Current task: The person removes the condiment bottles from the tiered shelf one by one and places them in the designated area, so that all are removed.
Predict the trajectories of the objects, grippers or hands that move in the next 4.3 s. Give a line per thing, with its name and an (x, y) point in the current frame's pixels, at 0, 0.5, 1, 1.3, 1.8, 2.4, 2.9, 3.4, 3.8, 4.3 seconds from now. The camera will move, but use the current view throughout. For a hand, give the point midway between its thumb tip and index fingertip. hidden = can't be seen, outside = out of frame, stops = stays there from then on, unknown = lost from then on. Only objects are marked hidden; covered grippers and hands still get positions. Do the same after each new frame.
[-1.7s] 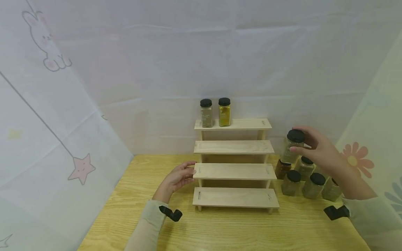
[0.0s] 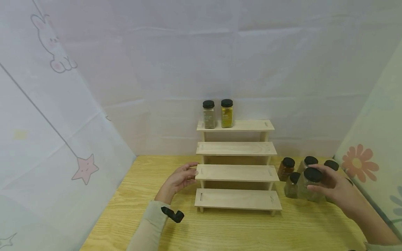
black-lidded jar of olive-brown spice: (308, 183) (306, 192) (304, 199) (303, 203) (301, 206) stops
right hand: (303, 176) (301, 185) (299, 192) (298, 195) (296, 199) (295, 198) (295, 179) (283, 153) (275, 138) (264, 122)

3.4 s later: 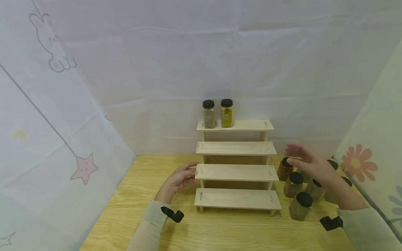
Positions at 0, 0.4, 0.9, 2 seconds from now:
right hand: (283, 153) (275, 138) (264, 122) (235, 105)

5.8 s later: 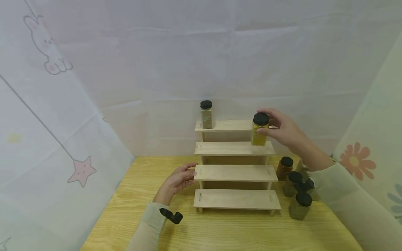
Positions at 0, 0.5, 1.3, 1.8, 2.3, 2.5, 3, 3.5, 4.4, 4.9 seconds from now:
black-lidded jar of yellow spice: (259, 129) (271, 137) (291, 150) (302, 158) (312, 169) (317, 173) (327, 182) (332, 191) (331, 204) (329, 208)
right hand: (252, 120) (263, 129) (284, 142) (296, 150) (306, 160) (311, 164) (322, 173) (327, 181) (326, 195) (324, 199)

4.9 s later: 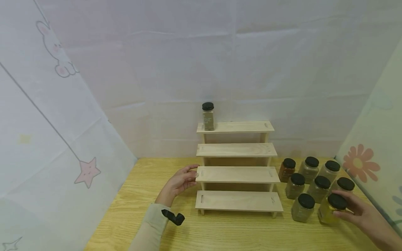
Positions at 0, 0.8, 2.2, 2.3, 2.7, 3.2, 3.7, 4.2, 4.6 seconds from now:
black-lidded jar of yellow spice: (331, 209) (328, 210) (324, 214) (324, 214) (324, 214) (324, 214) (324, 214) (324, 214) hidden
right hand: (327, 201) (323, 202) (318, 176) (315, 172) (301, 154) (276, 134) (257, 123) (241, 115) (231, 112)

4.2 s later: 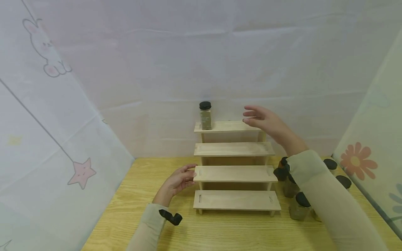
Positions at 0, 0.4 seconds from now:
right hand: (239, 114) (229, 111)

